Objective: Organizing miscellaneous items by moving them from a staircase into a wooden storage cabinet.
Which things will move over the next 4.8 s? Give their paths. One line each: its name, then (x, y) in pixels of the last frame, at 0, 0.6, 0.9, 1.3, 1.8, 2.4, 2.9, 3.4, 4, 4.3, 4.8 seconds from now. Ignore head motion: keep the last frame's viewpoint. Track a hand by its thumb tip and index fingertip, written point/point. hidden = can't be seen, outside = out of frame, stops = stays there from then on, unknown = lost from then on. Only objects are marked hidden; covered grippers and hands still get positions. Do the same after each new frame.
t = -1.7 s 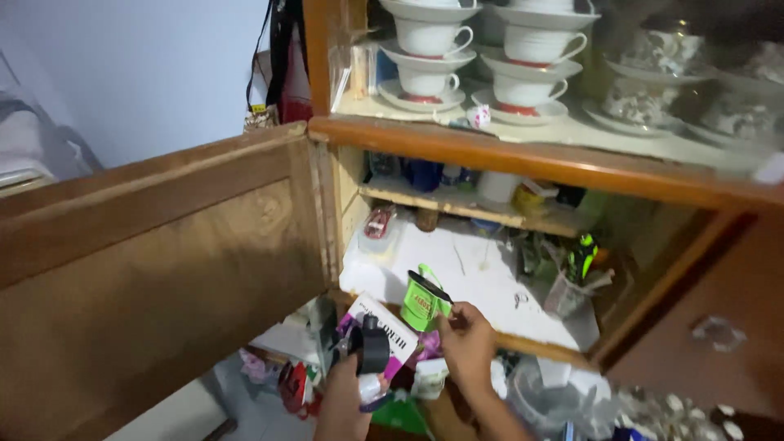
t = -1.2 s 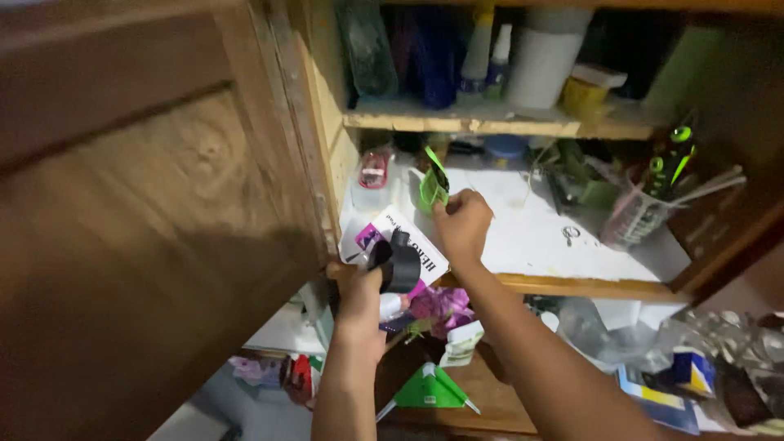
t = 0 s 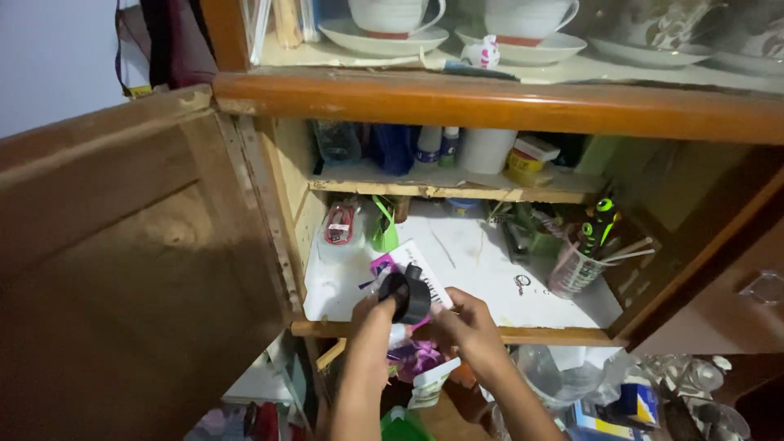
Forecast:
white and magenta HERO box: (414, 276) (427, 240) (410, 233) stops
round black plastic object: (407, 295) (382, 300) (382, 292) (399, 276) (430, 245) (420, 203) (431, 205) stops
small blue and white box: hidden hidden hidden hidden hidden (381, 263) (421, 263) (437, 221) (417, 219) (405, 225) (405, 225)
clear packet with white item and blue label: (397, 336) (379, 341) (381, 332) (367, 263) (377, 265) (389, 287) (415, 296) (407, 284) (404, 282) (402, 280) (398, 281)
left hand: (396, 292)/(409, 293) (371, 299)/(377, 294) (372, 292)/(375, 288) (394, 272)/(397, 276) (393, 256)/(401, 275) (392, 272)/(397, 274) (408, 263)/(421, 271) (393, 257)/(408, 256) (387, 252)/(403, 251) (383, 250)/(400, 250) (370, 255)/(393, 249)
right hand: (440, 298)/(431, 309) (431, 249)/(438, 246) (417, 244)/(434, 227) (420, 277)/(408, 266) (449, 250)/(442, 240) (433, 214)/(429, 195) (425, 274)/(424, 284) (434, 234)/(449, 223) (410, 225)/(435, 209) (429, 230)/(435, 231) (437, 248)/(433, 246)

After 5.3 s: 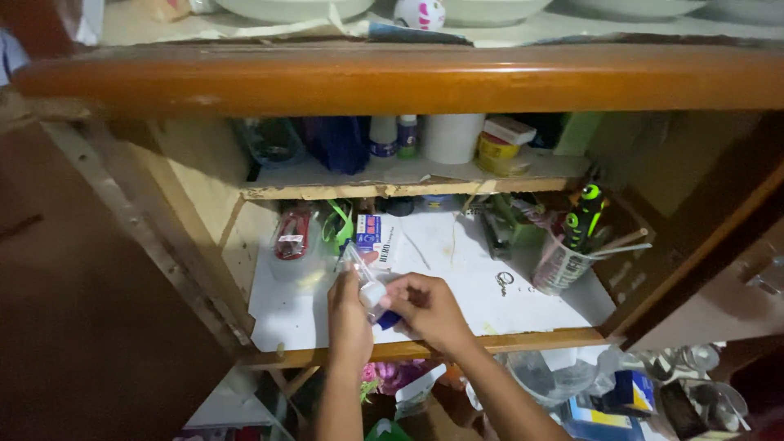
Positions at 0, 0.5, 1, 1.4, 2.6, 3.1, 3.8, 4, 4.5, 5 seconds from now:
clear packet with white item and blue label: (372, 293) (381, 265) (289, 221) (281, 225) stops
left hand: (348, 267)/(372, 255) (345, 268)/(359, 253) (335, 274)/(352, 254) (336, 273)/(354, 256) unknown
right hand: (382, 303)/(383, 295) (396, 271)/(393, 270) (303, 224)/(298, 221) (339, 262)/(327, 256) outside/(524, 430) unknown

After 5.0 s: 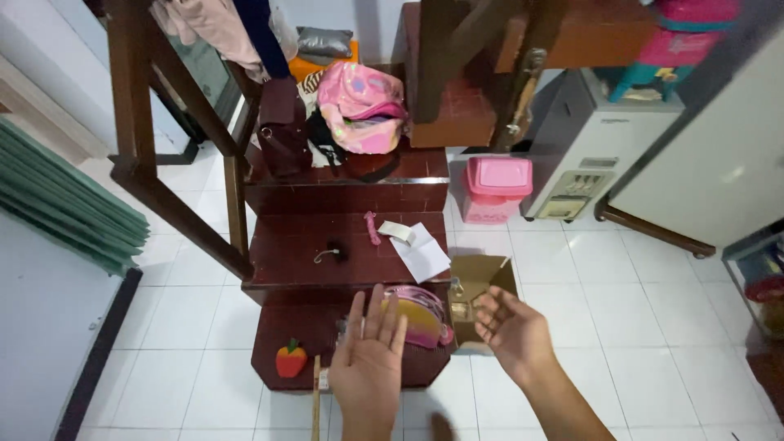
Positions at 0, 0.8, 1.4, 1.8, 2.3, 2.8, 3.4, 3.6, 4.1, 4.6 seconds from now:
white tape dispenser: (396, 230) (397, 229) (401, 234) (402, 220) (433, 217) (654, 268) outside hidden outside outside
left hand: (347, 330)/(363, 295) (334, 284)/(341, 276) (378, 267)/(382, 270) (370, 270)/(372, 275) (398, 195)/(402, 190) (622, 269)/(628, 214) outside outside outside outside
right hand: (511, 294)/(493, 289) (402, 239)/(403, 218) (410, 242)/(409, 234) (405, 226)/(410, 223) (455, 216)/(444, 221) (755, 298)/(709, 269) outside unknown

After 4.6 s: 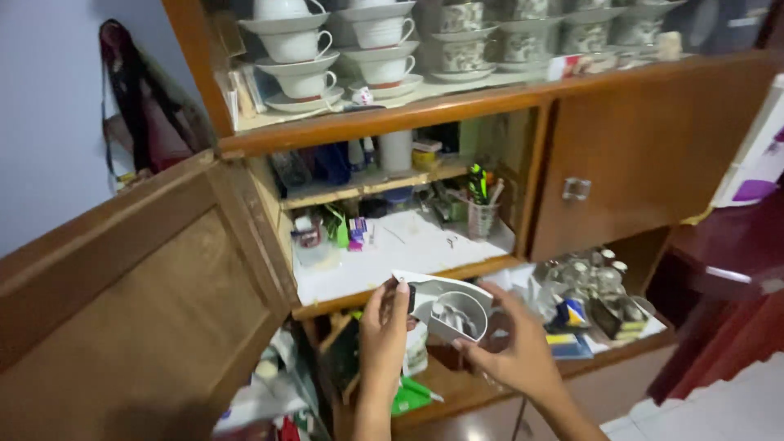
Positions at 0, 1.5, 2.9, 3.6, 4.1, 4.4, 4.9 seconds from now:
white tape dispenser: (443, 307) (398, 216) (394, 212) (397, 219) stops
left hand: (401, 290)/(406, 286) (399, 266)/(396, 254) (397, 270)/(395, 255) (397, 273)/(396, 261) (366, 259)/(389, 237) (356, 314)/(383, 266) outside
right hand: (462, 345)/(484, 289) (423, 224)/(418, 202) (413, 229)/(414, 223) (461, 243)/(465, 241) (485, 226)/(461, 227) (553, 264)/(493, 258) outside/(748, 391)

